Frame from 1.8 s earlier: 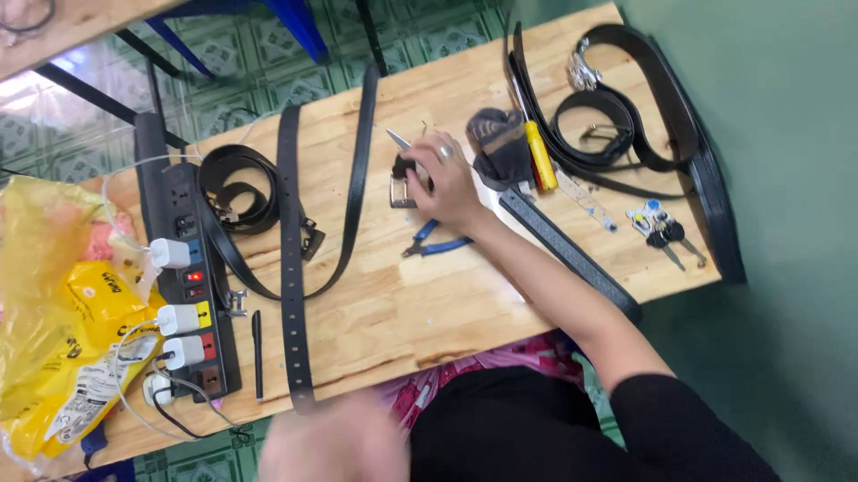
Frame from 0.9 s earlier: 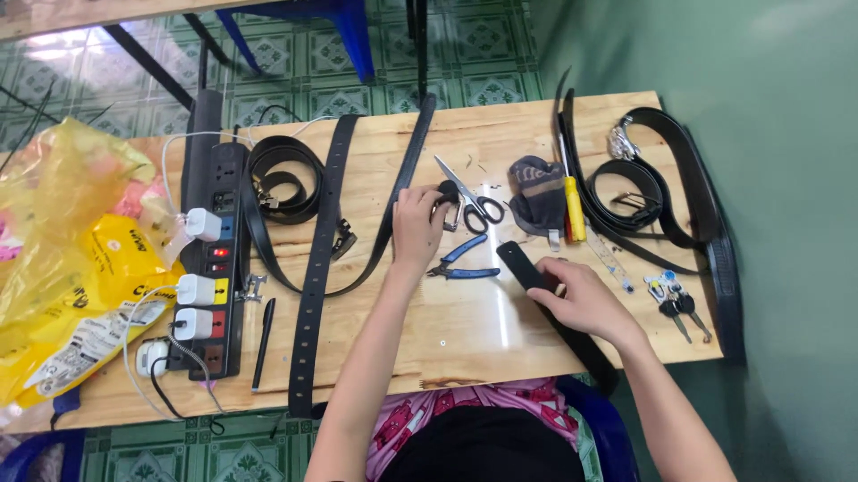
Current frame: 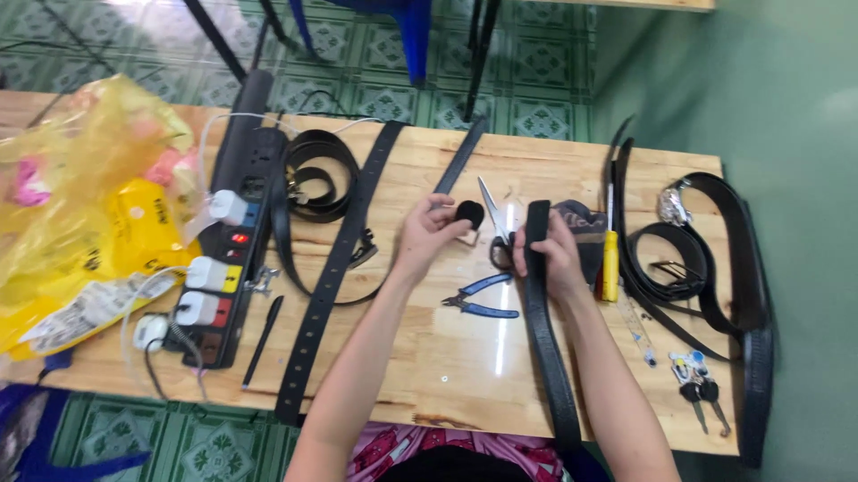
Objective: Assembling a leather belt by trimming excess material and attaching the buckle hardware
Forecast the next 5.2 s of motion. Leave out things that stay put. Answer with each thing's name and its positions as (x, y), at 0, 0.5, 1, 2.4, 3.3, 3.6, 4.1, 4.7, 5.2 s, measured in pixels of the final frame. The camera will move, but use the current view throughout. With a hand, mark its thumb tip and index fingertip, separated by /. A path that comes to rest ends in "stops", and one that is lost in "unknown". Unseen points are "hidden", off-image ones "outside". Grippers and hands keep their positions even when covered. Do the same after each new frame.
metal pin buckle with black leather tab: (468, 222) (484, 246) (494, 241) (473, 203) (492, 217) (490, 220) (487, 216) (490, 226) (491, 227)
left hand: (471, 228)/(457, 205) (488, 241)/(484, 225) (492, 263)/(484, 203) (468, 215)/(466, 212) (485, 225)/(485, 225) (479, 220)/(479, 228) (480, 226)/(481, 211) (481, 224)/(483, 212) (490, 237)/(485, 217)
right hand: (532, 236)/(531, 217) (513, 237)/(505, 241) (514, 240)/(512, 247) (509, 234)/(492, 247) (507, 251)/(497, 239) (503, 254)/(500, 245) (492, 255)/(495, 233) (502, 252)/(526, 255) (500, 243)/(528, 259)

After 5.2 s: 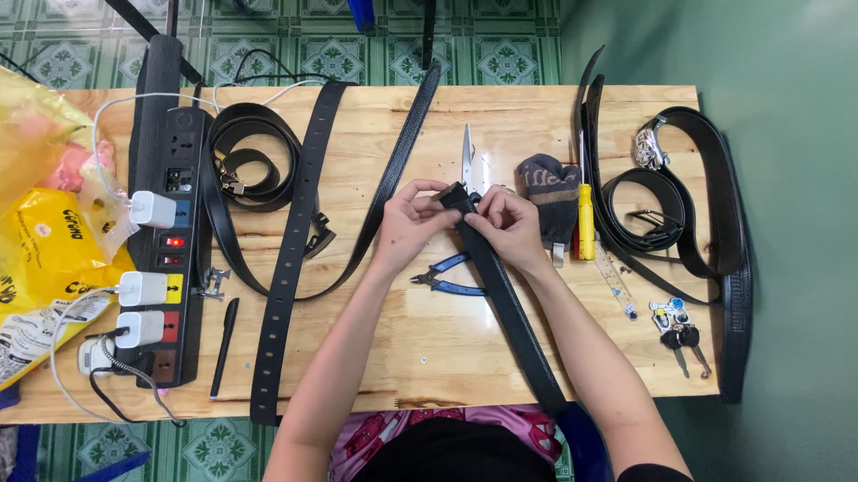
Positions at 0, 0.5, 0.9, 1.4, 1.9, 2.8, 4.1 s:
black leather belt strap without buckle: (512, 313) (513, 317) (514, 316) (525, 312) (530, 312) (429, 345) (328, 276)
metal pin buckle with black leather tab: (453, 197) (431, 187) (436, 185) (424, 180) (428, 191) (436, 208) (436, 208)
black-handled scissors: (468, 167) (468, 167) (468, 167) (468, 167) (468, 167) (476, 234) (524, 211)
left hand: (453, 208)/(446, 186) (446, 200)/(430, 178) (425, 188)/(425, 176) (417, 196)/(433, 187) (434, 202)/(435, 191) (358, 246)/(369, 235) (435, 154)/(433, 136)
right hand: (464, 214)/(496, 228) (464, 231)/(489, 234) (467, 226)/(477, 205) (480, 220)/(476, 197) (493, 216)/(491, 197) (460, 217)/(483, 225) (479, 209)/(488, 213)

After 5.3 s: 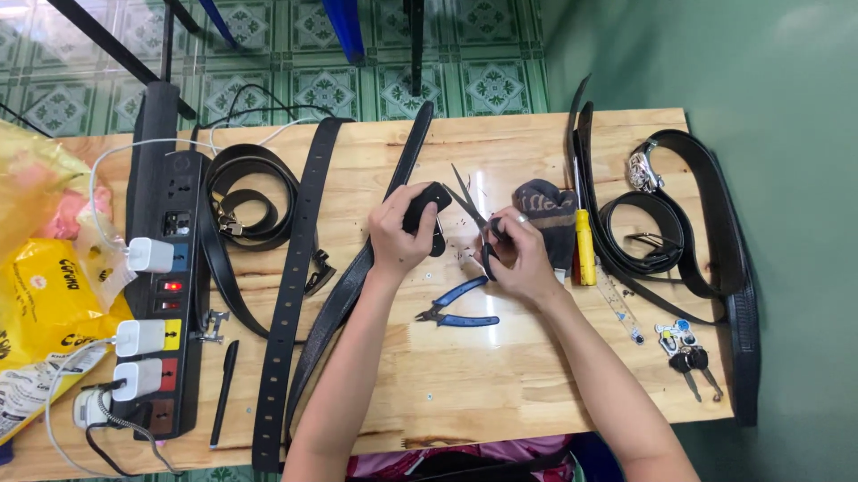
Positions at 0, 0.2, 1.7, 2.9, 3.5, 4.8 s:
black leather belt strap without buckle: (335, 308) (337, 305) (311, 318) (319, 316) stops
black-handled scissors: (481, 224) (472, 224) (470, 237) stops
left hand: (432, 201)/(432, 190) (434, 205)/(430, 193) (444, 205)/(451, 188) (455, 211)/(462, 190) (452, 211)/(457, 196) (448, 213)/(453, 199)
right hand: (474, 252)/(496, 247) (469, 258)/(492, 248) (480, 279)/(465, 276) (472, 284)/(465, 271) (462, 275)/(465, 270) (465, 273)/(465, 273)

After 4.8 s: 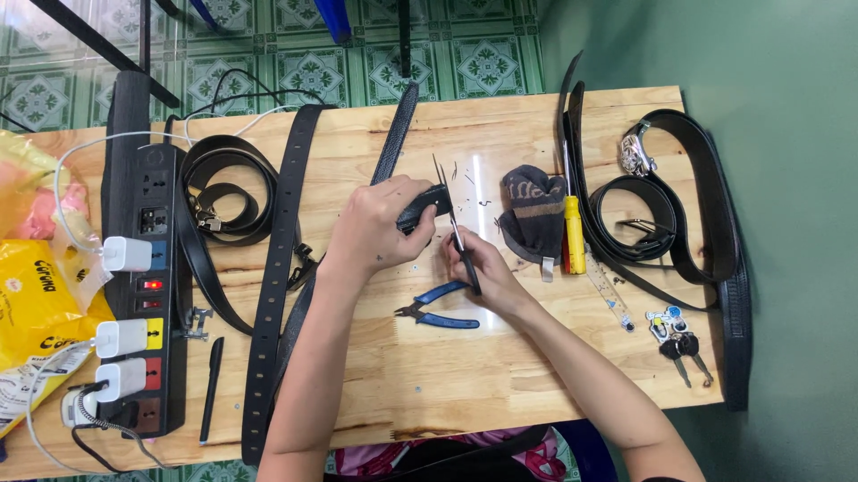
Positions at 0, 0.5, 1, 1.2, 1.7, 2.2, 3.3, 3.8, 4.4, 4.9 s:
black leather belt strap without buckle: (298, 316) (301, 313) (303, 313) (304, 312) (306, 311) (307, 311) (304, 316) (297, 317) (294, 319) (281, 324)
left hand: (429, 206)/(434, 191) (433, 206)/(438, 191) (438, 208)/(440, 192) (440, 210)/(442, 194) (438, 210)/(443, 193) (442, 215)/(446, 199) (441, 208)/(446, 192) (431, 202)/(439, 178) (433, 197)/(435, 170) (427, 197)/(423, 148)
right hand: (449, 266)/(450, 265) (448, 263)/(450, 266) (447, 257)/(449, 262) (449, 258)/(452, 263) (453, 257)/(457, 264) (458, 256)/(453, 258) (453, 254)/(463, 269) (466, 261)/(460, 267) (467, 275)/(459, 277) (468, 276)/(460, 280)

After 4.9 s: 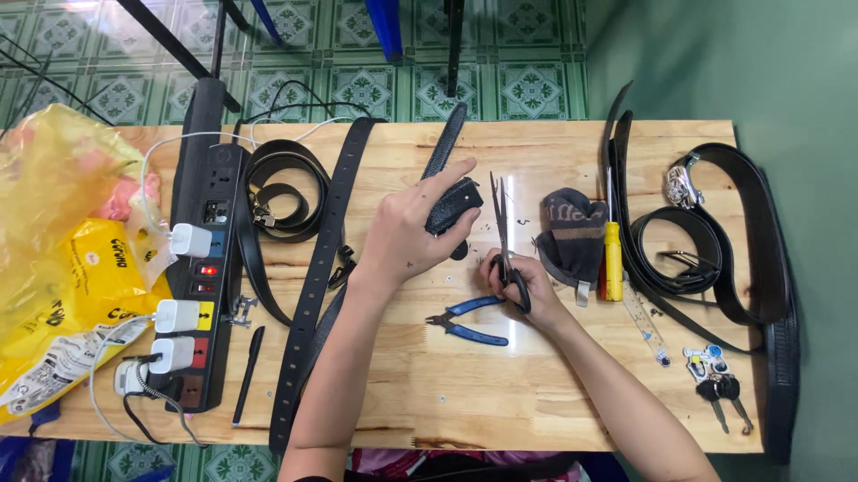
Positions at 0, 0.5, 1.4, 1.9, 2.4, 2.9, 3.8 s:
left hand: (474, 211)/(476, 164) (462, 210)/(460, 170) (462, 217)/(451, 190) (455, 218)/(442, 188) (452, 217)/(437, 187) stops
right hand: (505, 290)/(495, 295) (500, 295)/(494, 298) (505, 288)/(495, 300) (503, 283)/(493, 298) (495, 280)/(497, 299) (499, 276)/(497, 294) (500, 273)/(500, 296)

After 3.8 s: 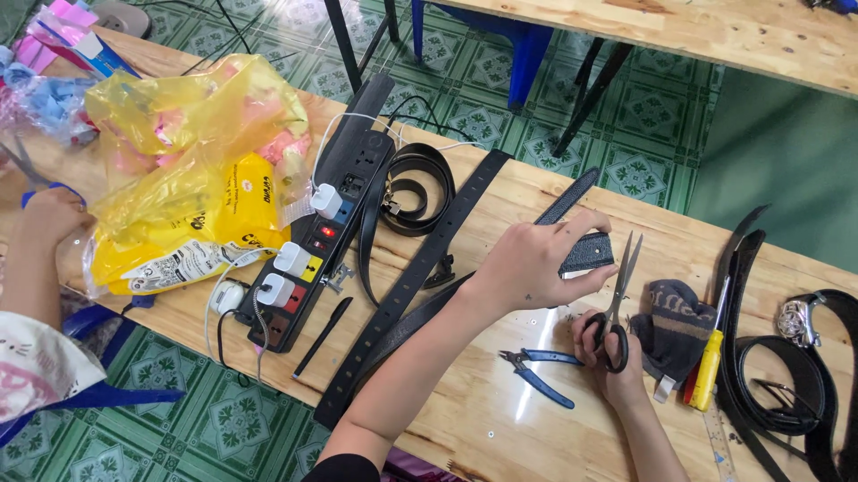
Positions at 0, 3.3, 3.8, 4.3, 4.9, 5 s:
black leather belt strap without buckle: (421, 313) (436, 334) (515, 315) (426, 327) (408, 329) (556, 304)
black-handled scissors: (615, 304) (652, 301) (634, 302) (648, 302) (657, 306) (661, 310)
left hand: (612, 269)/(601, 230) (67, 385)/(50, 376) (504, 342)/(516, 335) (569, 315)/(556, 297) (567, 318)/(577, 295) (573, 322)/(584, 295)
right hand: (611, 334)/(592, 357) (635, 311)/(602, 339) (609, 315)/(591, 339) (620, 310)/(598, 336) (624, 314)/(604, 338) (623, 313)/(610, 335)

